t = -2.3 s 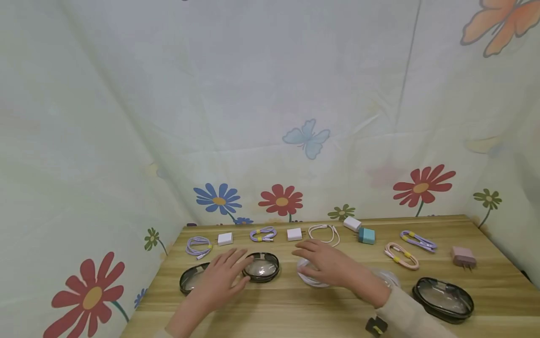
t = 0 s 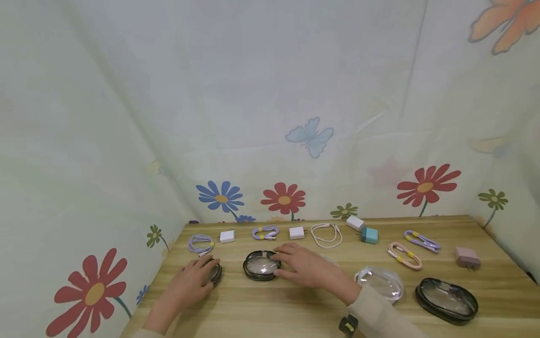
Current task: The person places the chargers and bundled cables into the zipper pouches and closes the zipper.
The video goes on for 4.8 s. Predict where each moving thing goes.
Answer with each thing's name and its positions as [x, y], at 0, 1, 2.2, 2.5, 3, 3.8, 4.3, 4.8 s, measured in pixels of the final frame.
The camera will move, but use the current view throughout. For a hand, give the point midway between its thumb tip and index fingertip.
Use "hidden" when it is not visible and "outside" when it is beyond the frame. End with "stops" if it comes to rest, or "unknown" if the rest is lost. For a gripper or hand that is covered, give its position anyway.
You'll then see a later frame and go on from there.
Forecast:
black-rimmed clear zipper pouch: [205, 276] [205, 285] stops
left hand: [212, 268] [207, 285] [213, 278] stops
right hand: [267, 262] [265, 261] [258, 257] [247, 254] [232, 249] [220, 241] [214, 244] [209, 245]

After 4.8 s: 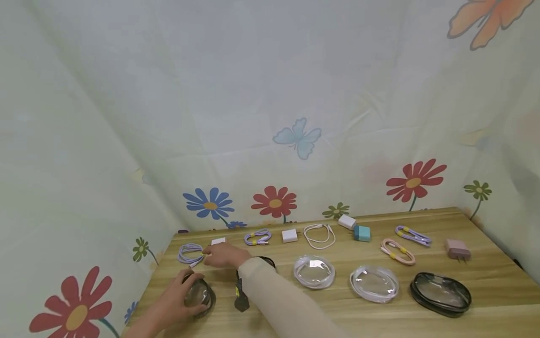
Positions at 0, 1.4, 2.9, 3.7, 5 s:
coiled purple cable: [191, 253] [206, 257] [208, 260] [206, 254] [217, 254]
right hand: [200, 254] [211, 251] [210, 258] [207, 252] [218, 253]

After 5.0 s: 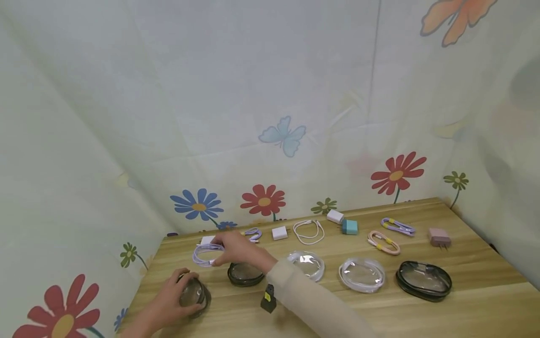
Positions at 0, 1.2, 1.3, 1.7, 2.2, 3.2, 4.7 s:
black-rimmed clear zipper pouch: [193, 296] [193, 289] [193, 289] [192, 289] [193, 288] [190, 285] [187, 287]
coiled purple cable: [208, 254] [206, 281] [205, 281] [205, 281] [198, 277] hidden hidden
right hand: [208, 253] [209, 276] [209, 276] [208, 276] [200, 275] unknown

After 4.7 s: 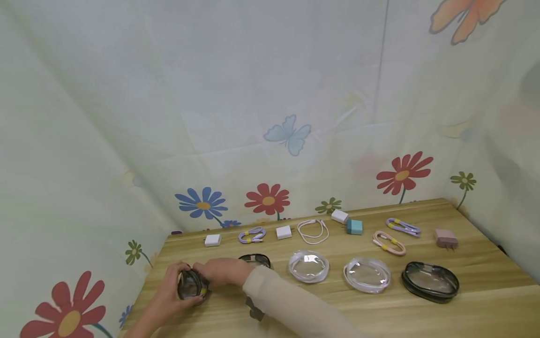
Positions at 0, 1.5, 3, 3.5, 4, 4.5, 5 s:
right hand: [200, 278] [216, 240] [212, 236] [212, 241] [212, 239] [214, 243] [207, 242]

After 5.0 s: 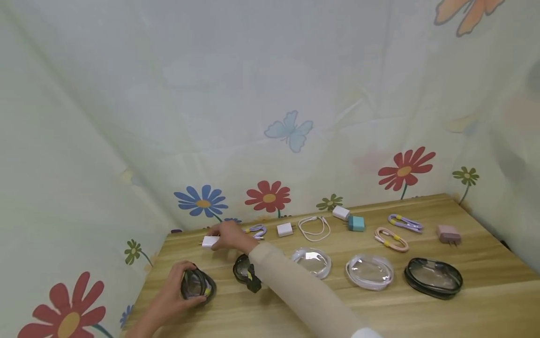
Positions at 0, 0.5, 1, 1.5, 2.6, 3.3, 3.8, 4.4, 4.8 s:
white charger plug: [210, 241] [211, 243] [212, 256] [211, 264] [210, 269] [203, 267] [196, 282] stops
right hand: [207, 241] [208, 244] [208, 256] [209, 263] [209, 269] [201, 267] [198, 280] [201, 279] [208, 259]

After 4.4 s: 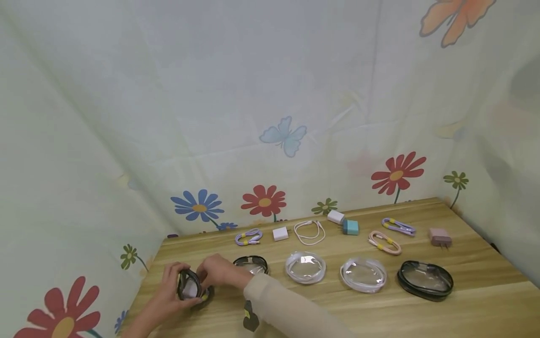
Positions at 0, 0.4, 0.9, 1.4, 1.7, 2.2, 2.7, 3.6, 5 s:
white charger plug: [190, 290] [193, 288] [195, 290] [194, 293] [195, 295] [195, 289] [198, 284] [198, 283] [203, 286]
left hand: [194, 279] [201, 280] [203, 284] [190, 289] [191, 294] [199, 285] [202, 281] [199, 277] [201, 284]
right hand: [197, 283] [203, 262] [205, 264] [202, 275] [202, 279] [204, 280] [211, 275] [208, 278] [213, 272]

